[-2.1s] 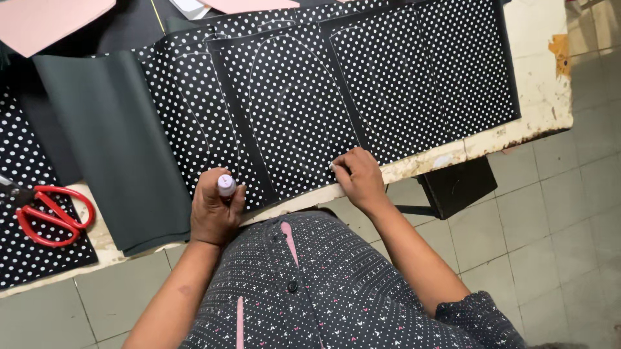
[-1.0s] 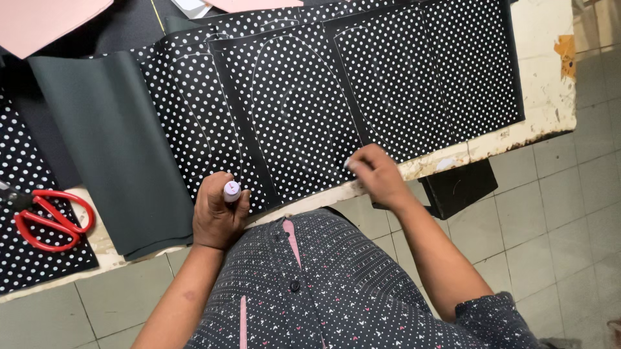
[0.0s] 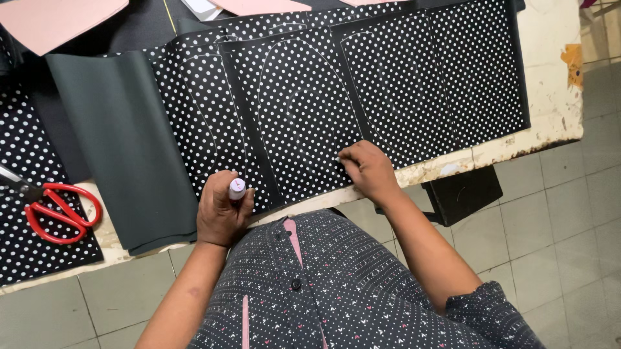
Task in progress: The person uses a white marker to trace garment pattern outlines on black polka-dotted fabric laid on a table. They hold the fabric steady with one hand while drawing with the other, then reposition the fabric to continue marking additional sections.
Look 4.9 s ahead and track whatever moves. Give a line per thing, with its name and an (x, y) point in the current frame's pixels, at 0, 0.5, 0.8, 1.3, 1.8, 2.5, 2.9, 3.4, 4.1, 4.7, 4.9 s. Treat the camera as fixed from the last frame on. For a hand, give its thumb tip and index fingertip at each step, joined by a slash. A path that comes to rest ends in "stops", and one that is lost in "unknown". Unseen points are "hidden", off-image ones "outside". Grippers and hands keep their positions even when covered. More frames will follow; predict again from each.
small white cloth wad: (340, 158) (339, 154) (358, 126) (335, 150) (345, 125) (342, 121) (343, 144) (356, 159) (338, 164) (343, 172) (342, 174)
right hand: (344, 160)/(342, 157) (343, 156)/(345, 155) (364, 126)/(366, 128) (338, 150)/(340, 149) (349, 127)/(351, 126) (346, 121)/(346, 121) (347, 147)/(348, 148) (362, 159)/(362, 158) (341, 167)/(342, 166) (346, 174)/(347, 172) (344, 174)/(345, 174)

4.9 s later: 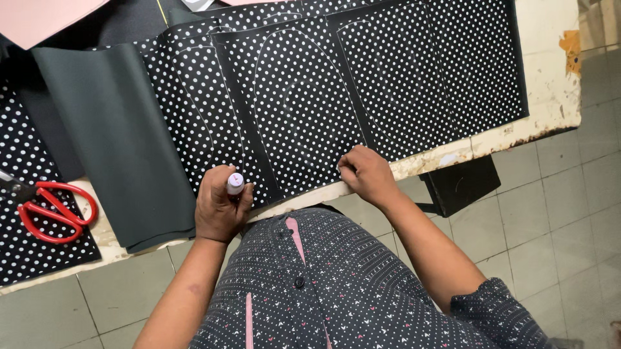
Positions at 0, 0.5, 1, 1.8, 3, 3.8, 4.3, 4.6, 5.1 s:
small red spray bottle with white top: (235, 185) (237, 186) (239, 190) (242, 207) (251, 206) (253, 206) stops
small white cloth wad: (340, 167) (335, 162) (322, 162) (318, 108) (313, 96) (308, 98) (308, 97) (306, 102) (303, 107)
left hand: (251, 185)/(232, 169) (253, 184)/(234, 168) (254, 188)/(234, 172) (260, 204)/(236, 187) (267, 203)/(243, 186) (270, 202)/(245, 186) stops
right hand: (343, 167)/(344, 167) (338, 162)/(339, 162) (326, 164)/(327, 161) (320, 107)/(325, 107) (317, 96)/(319, 95) (311, 99)/(314, 99) (310, 98)/(313, 98) (310, 100)/(311, 100) (308, 107)/(310, 107)

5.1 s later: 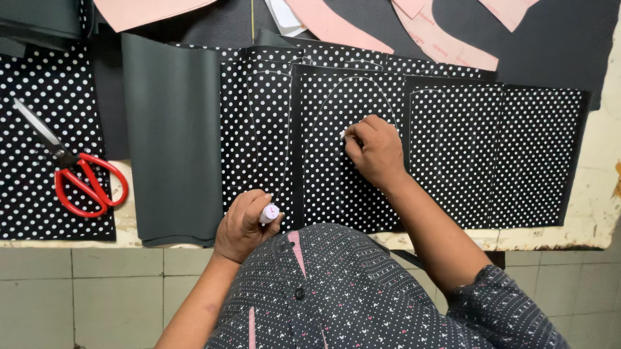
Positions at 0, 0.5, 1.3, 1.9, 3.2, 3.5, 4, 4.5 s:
small red spray bottle with white top: (269, 215) (269, 215) (271, 216) (272, 215) (249, 181) (239, 190) (211, 200) (204, 210)
small white cloth wad: (343, 136) (339, 145) (342, 139) (341, 148) (392, 211) (385, 201) (513, 164) (530, 164)
left hand: (284, 215)/(267, 196) (284, 216)/(268, 197) (285, 215)/(269, 198) (285, 216)/(270, 197) (265, 192)/(250, 165) (255, 202)/(240, 177) (233, 198)/(207, 186) (226, 206)/(198, 196)
right hand: (348, 137)/(349, 138) (345, 149)/(346, 147) (348, 142)/(349, 140) (346, 152)/(347, 148) (400, 210)/(397, 201) (389, 199)/(388, 191) (502, 151)/(520, 145) (524, 152)/(530, 148)

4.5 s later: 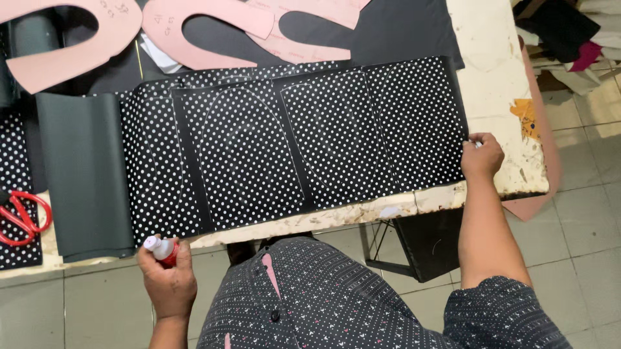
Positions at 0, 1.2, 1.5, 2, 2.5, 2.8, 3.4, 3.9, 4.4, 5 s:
small red spray bottle with white top: (163, 251) (170, 235) (175, 233) (193, 231) (224, 217) (247, 212) (263, 205) (280, 186) (294, 187) (296, 184)
small white cloth wad: (477, 144) (370, 167) (407, 137) (556, 107) (496, 122) (355, 185) (318, 207) (321, 187) (314, 184) (316, 184)
long black polka-dot sheet with dark green backing: (250, 155) (249, 157) (252, 157) (326, 146) (335, 150) stops
left hand: (184, 243)/(157, 239) (190, 233)/(168, 226) (194, 229)/(176, 224) (212, 227)/(188, 219) (241, 219)/(221, 206) (264, 217)/(249, 200) (276, 215)/(271, 190) (289, 196)/(286, 169) (293, 200)/(295, 170) (290, 194)/(301, 168)
right hand: (467, 136)/(472, 131) (365, 166)/(369, 159) (389, 136)/(408, 123) (546, 103)/(555, 87) (508, 99)/(505, 97) (358, 179)/(355, 176) (321, 208)/(316, 197) (323, 183)/(315, 182) stops

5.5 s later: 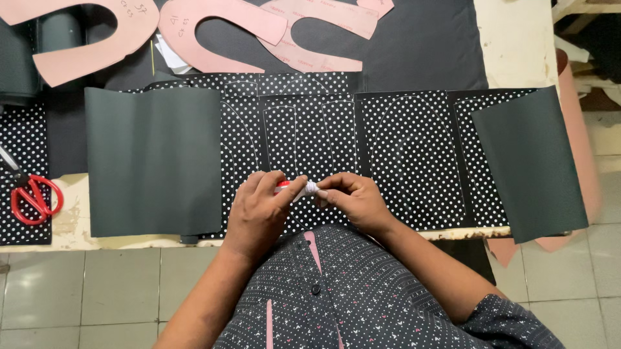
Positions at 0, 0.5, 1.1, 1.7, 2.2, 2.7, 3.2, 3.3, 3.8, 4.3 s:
small red spray bottle with white top: (294, 188) (292, 189) (238, 193) (249, 194) (252, 194) (253, 195) stops
small white cloth wad: (318, 192) (313, 196) (357, 172) (357, 169) (355, 167) (354, 157) (358, 158) (359, 148) stops
left hand: (283, 195)/(302, 176) (281, 197)/(302, 180) (255, 190)/(234, 178) (266, 192)/(242, 179) (270, 193)/(246, 179) (270, 193)/(246, 179) (270, 194)/(246, 181) stops
right hand: (324, 192)/(318, 189) (316, 195)/(310, 196) (362, 175)/(356, 171) (359, 170)/(359, 169) (358, 168)/(357, 166) (358, 157)/(358, 155) (363, 158)/(363, 157) (361, 150)/(363, 149) (354, 148)/(358, 148) (359, 146)/(363, 145)

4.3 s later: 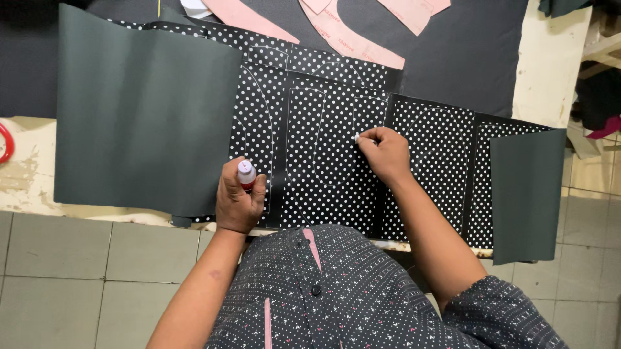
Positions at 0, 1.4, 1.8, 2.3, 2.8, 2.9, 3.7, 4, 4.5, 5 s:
small white cloth wad: (358, 138) (355, 123) (357, 117) (356, 109) (357, 100) (356, 107) (357, 105) (357, 119) (354, 165) (353, 173)
right hand: (360, 139)/(363, 139) (355, 123)/(358, 124) (357, 113)/(360, 111) (357, 110)/(358, 109) (356, 99)/(360, 99) (356, 103)/(360, 103) (357, 105)/(358, 103) (358, 122)/(358, 121) (358, 166)/(359, 164) (356, 173)/(359, 172)

